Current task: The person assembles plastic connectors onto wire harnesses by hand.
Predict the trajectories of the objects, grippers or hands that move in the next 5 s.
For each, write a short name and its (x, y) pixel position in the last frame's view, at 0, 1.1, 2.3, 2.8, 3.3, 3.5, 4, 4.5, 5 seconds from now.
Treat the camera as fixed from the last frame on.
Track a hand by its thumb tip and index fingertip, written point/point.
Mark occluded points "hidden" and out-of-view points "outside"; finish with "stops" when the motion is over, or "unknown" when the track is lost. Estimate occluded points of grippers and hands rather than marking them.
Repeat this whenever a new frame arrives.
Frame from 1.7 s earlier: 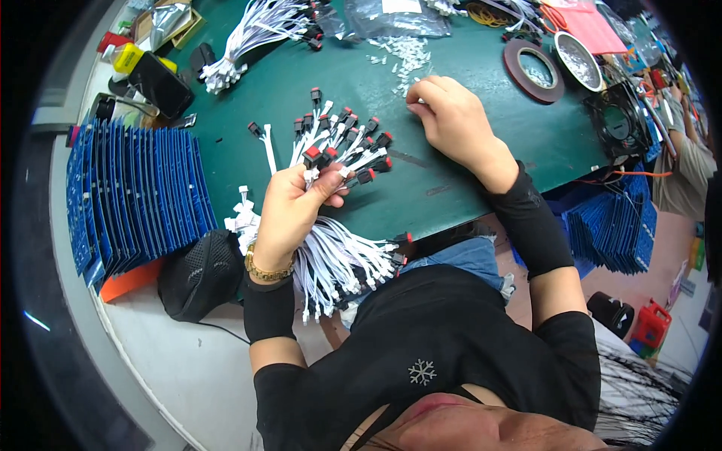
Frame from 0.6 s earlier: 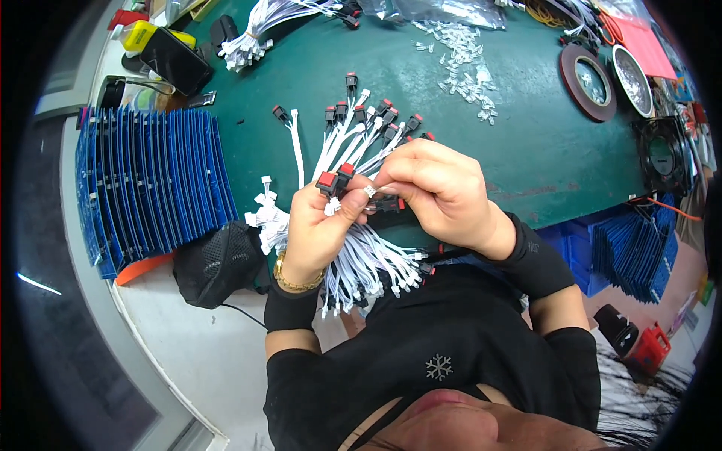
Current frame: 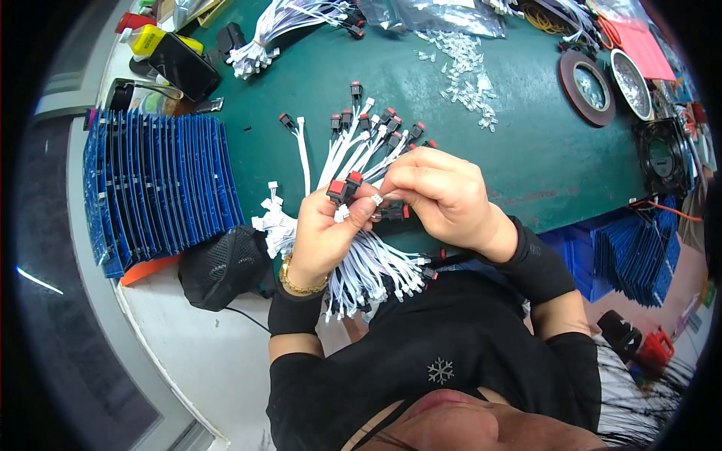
bunch of white wires with red-black switches: (345, 192) (350, 192) (345, 194) (357, 204) (366, 184) (361, 189) (372, 192) (346, 175) (351, 203)
single white wire with red-black switch: hidden hidden hidden hidden (394, 191) (404, 193) (411, 227) (394, 251) (426, 270)
left hand: (371, 200)/(375, 196) (376, 202)/(381, 197) (375, 202)/(384, 200) (384, 208)/(390, 203) (391, 210)/(378, 162) (384, 206)/(378, 174) (379, 215)/(377, 186) (359, 186)/(363, 183) (379, 219)/(382, 206)
right hand: (394, 191)/(386, 181) (395, 193)/(393, 186) (395, 191)/(393, 188) (395, 207)/(389, 199) (412, 193)/(412, 184) (417, 202)/(414, 193) (418, 219)/(416, 212) (403, 255)/(401, 250) (487, 152)/(489, 140)

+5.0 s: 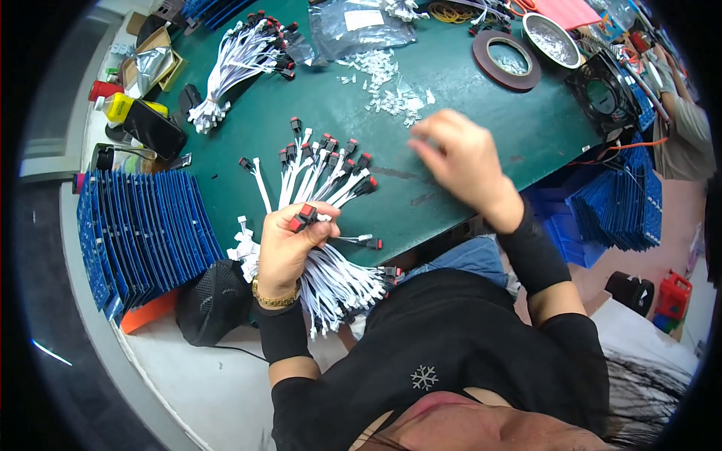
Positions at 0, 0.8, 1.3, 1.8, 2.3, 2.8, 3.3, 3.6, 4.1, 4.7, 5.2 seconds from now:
bunch of white wires with red-black switches: (306, 219) (315, 204) (313, 206) (313, 206) (313, 206) (316, 206) (320, 204) (323, 206) (325, 206) (310, 202) (297, 200)
left hand: (332, 228)/(334, 217) (332, 218)/(330, 212) (330, 219)/(330, 207) (330, 219)/(329, 208) (331, 220)/(332, 210) (333, 220)/(335, 206) (334, 218)/(336, 204) (340, 218)/(343, 203) (340, 216)/(342, 212) (328, 213)/(331, 211) (315, 207)/(327, 206)
right hand: (418, 146)/(417, 134) (356, 201)/(349, 195) (347, 202)/(340, 198) (344, 210)/(341, 200) (346, 202)/(347, 199) (345, 203)/(345, 200) (344, 206)/(344, 199) (347, 207)/(347, 200) (349, 208)/(349, 205) (337, 203)/(335, 202) (323, 200)/(324, 196)

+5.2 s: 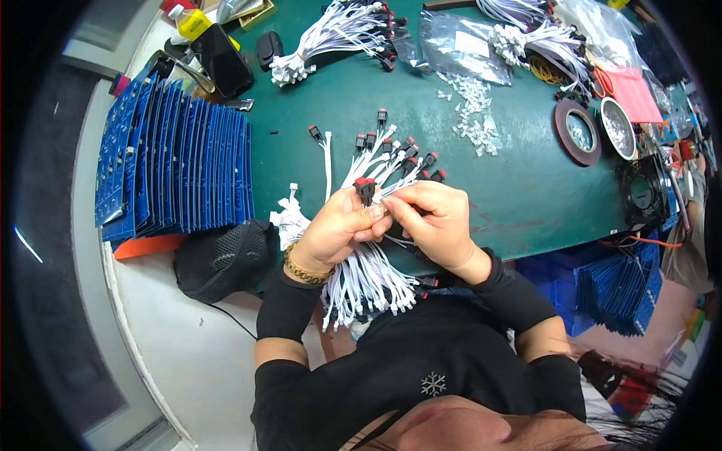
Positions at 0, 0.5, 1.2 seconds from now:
bunch of white wires with red-black switches: (367, 192) (379, 192) (389, 202)
left hand: (385, 205)/(393, 207) (395, 206)/(396, 209) (400, 217)/(401, 223)
right hand: (390, 200)/(393, 197) (406, 197)/(400, 196) (408, 211)/(409, 210)

